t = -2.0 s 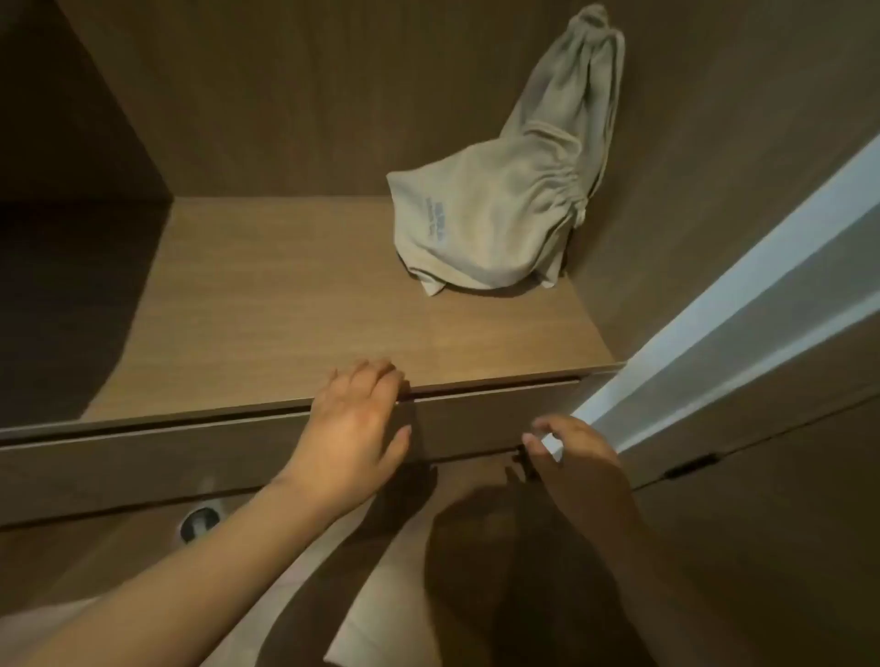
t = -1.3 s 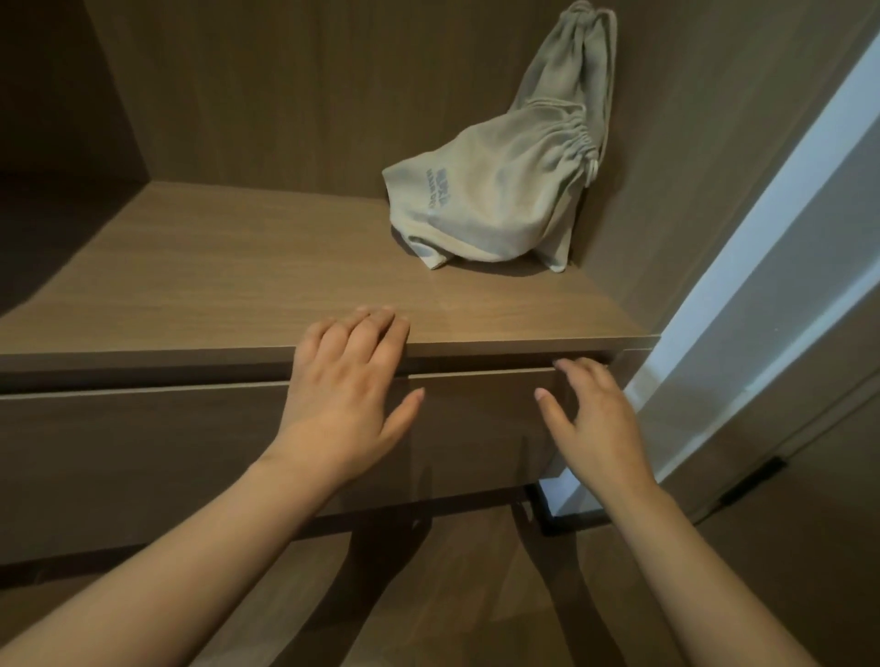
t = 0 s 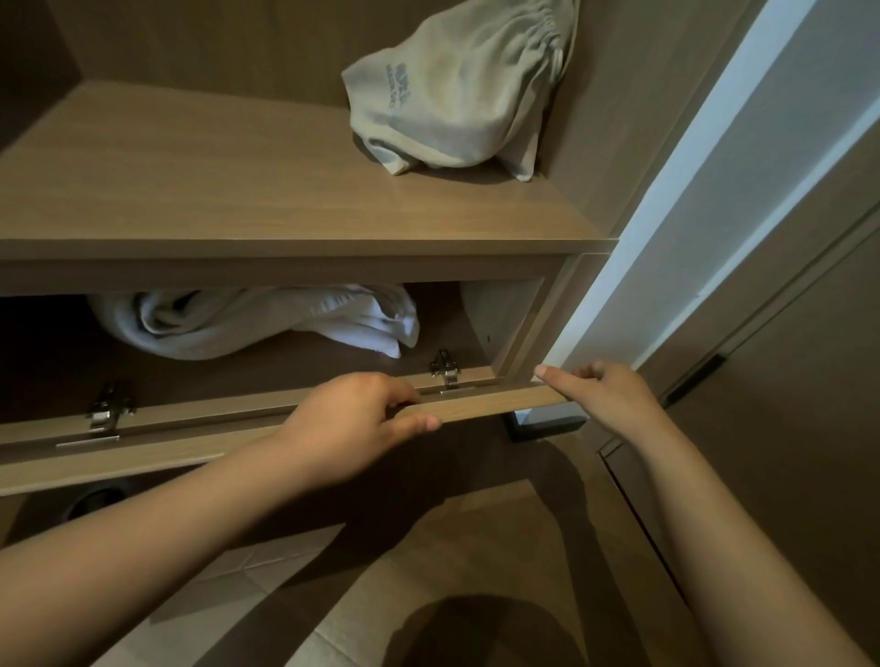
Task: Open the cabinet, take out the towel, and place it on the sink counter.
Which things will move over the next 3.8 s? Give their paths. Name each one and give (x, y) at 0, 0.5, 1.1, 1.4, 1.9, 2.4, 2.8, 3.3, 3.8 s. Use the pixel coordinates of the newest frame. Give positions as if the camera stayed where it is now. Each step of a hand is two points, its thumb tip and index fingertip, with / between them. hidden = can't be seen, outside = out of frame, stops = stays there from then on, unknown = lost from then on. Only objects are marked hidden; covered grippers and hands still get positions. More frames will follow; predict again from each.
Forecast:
wooden drop-down cabinet door: (261, 437) (289, 478) (278, 514) (283, 504) (253, 508) stops
white towel: (254, 319) (254, 319) (254, 319) (254, 319) (254, 319) (254, 319) (254, 319) (258, 313) (276, 341)
left hand: (441, 414)/(430, 402) (440, 480)/(419, 472) (412, 531)/(404, 496) (408, 536)/(400, 499) (389, 512)/(389, 500) (219, 440)/(212, 422) (189, 345)/(159, 354) (174, 331)/(129, 324) (273, 422)/(247, 405)
right hand: (534, 364)/(564, 388) (534, 470)/(557, 456) (505, 536)/(536, 500) (500, 535)/(534, 501) (475, 500)/(485, 463) (328, 462)/(332, 428) (308, 468)/(317, 416) (305, 479)/(319, 413) (349, 419)/(366, 389)

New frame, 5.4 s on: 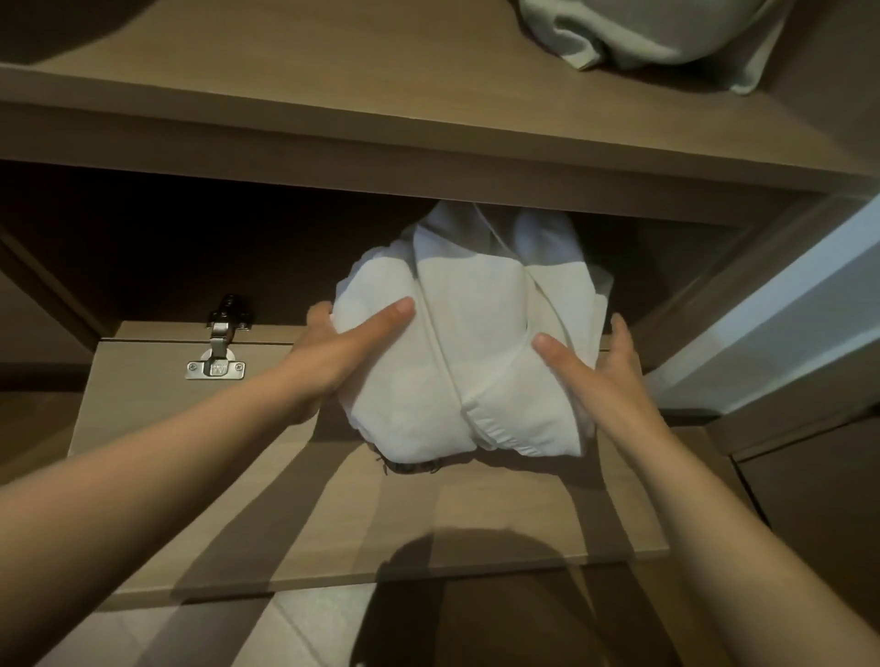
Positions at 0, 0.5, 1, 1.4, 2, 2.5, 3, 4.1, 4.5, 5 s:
white towel: (467, 337) (478, 343) (496, 361) (592, 356) hidden hidden hidden hidden hidden hidden
left hand: (408, 305)/(352, 299) (456, 314)/(406, 294) (493, 310)/(444, 311) (621, 191)/(499, 256) unknown
right hand: (536, 342)/(605, 308) (515, 332)/(583, 312) (537, 346)/(557, 338) (696, 324)/(701, 332) unknown

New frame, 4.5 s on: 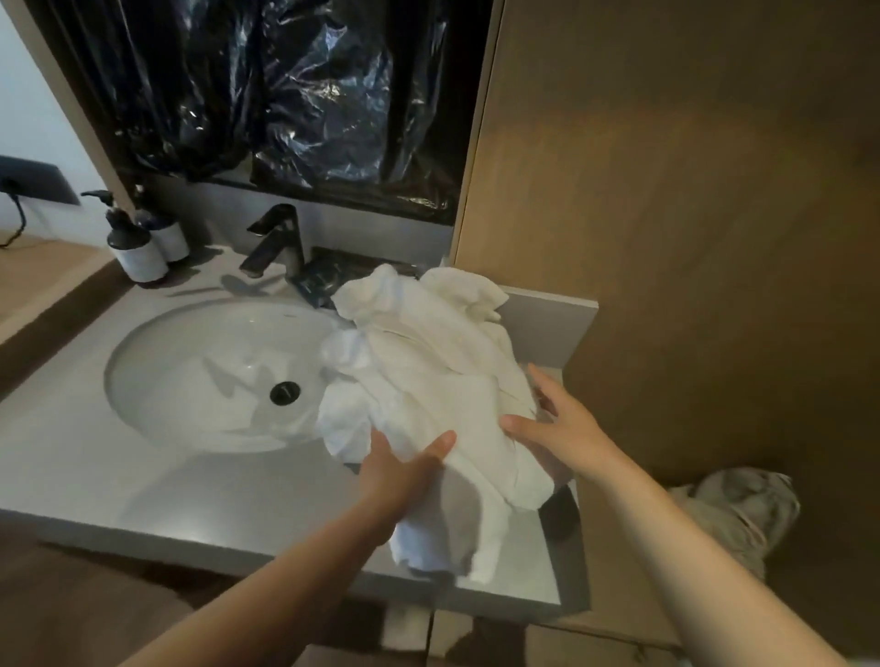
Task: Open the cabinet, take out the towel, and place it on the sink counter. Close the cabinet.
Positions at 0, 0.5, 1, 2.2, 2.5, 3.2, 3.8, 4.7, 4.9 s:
white towel: (433, 406) (438, 406) (441, 402) (459, 386) (440, 358) (440, 358) hidden hidden hidden
left hand: (449, 424)/(385, 413) (439, 459)/(414, 393) (453, 463)/(465, 388) (597, 483)/(574, 441) outside outside outside outside outside
right hand: (496, 414)/(513, 361) (500, 457)/(565, 430) (459, 499)/(542, 440) outside/(729, 659) outside outside outside outside outside

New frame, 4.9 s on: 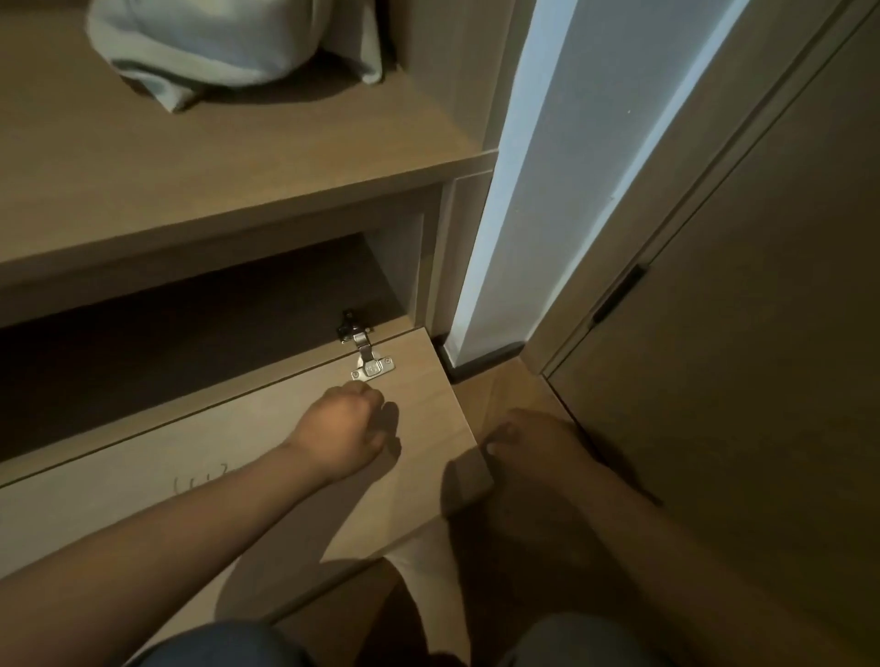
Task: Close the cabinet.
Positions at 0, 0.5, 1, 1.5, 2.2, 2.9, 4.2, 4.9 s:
wooden drop-down cabinet door: (213, 502) (217, 511) (208, 505) (207, 494) (218, 473) (198, 448) (225, 363) (171, 441)
left hand: (385, 427)/(379, 403) (383, 469)/(375, 429) (405, 506)/(385, 454) (426, 548)/(412, 472) (418, 542)/(433, 462) (397, 466)/(413, 412) (272, 277)/(244, 175) (280, 265)/(238, 175)
right hand: (491, 441)/(501, 436) (467, 481)/(476, 462) (473, 481)/(484, 479) (491, 464)/(497, 466) (495, 487)/(504, 432) (471, 419)/(463, 378) (393, 229)/(423, 151) (391, 222)/(426, 160)

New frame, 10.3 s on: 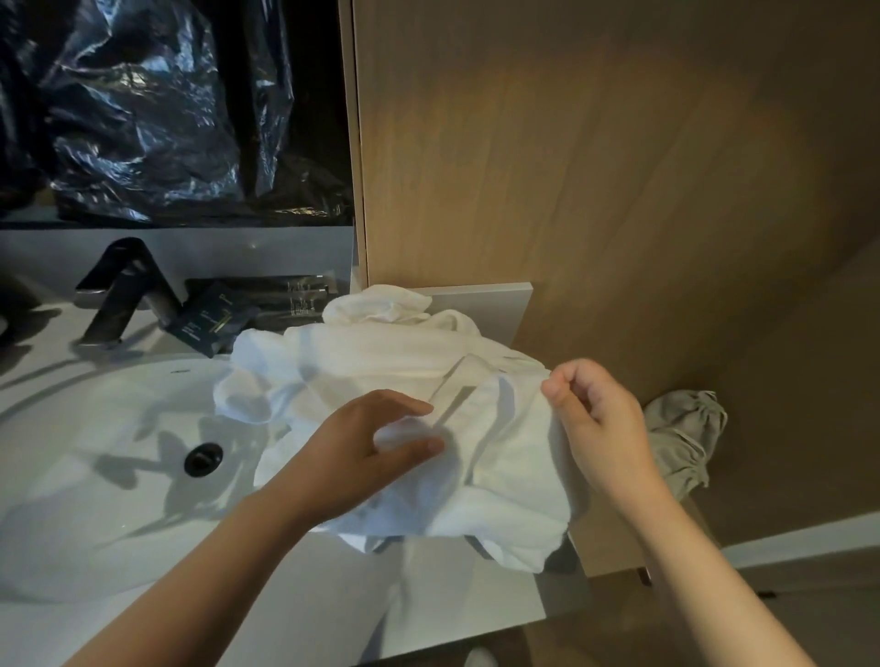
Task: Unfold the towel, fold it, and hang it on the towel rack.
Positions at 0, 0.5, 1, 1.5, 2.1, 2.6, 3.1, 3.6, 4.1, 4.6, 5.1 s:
white towel: (419, 426) (456, 401) (438, 430) (433, 438) (420, 294) (438, 414) (442, 434) (421, 415) (439, 423) (409, 387) (412, 370)
left hand: (441, 439)/(431, 413) (419, 316)/(402, 340) (442, 364)/(437, 377) (441, 342)/(439, 351) (328, 36)/(340, 55) (363, 278)/(362, 296) (377, 295)/(376, 315) (451, 415)/(410, 336) (424, 391)/(409, 388) (335, 256)/(320, 286) (333, 213)/(341, 222)
right hand: (546, 381)/(547, 398) (586, 245)/(579, 268) (551, 313)/(547, 326) (593, 434)/(599, 453) outside/(546, 42) (542, 271)/(560, 252) (547, 439)/(563, 397) (488, 348)/(483, 332) (532, 461)/(529, 455) (540, 122)/(516, 149) (523, 112)/(543, 154)

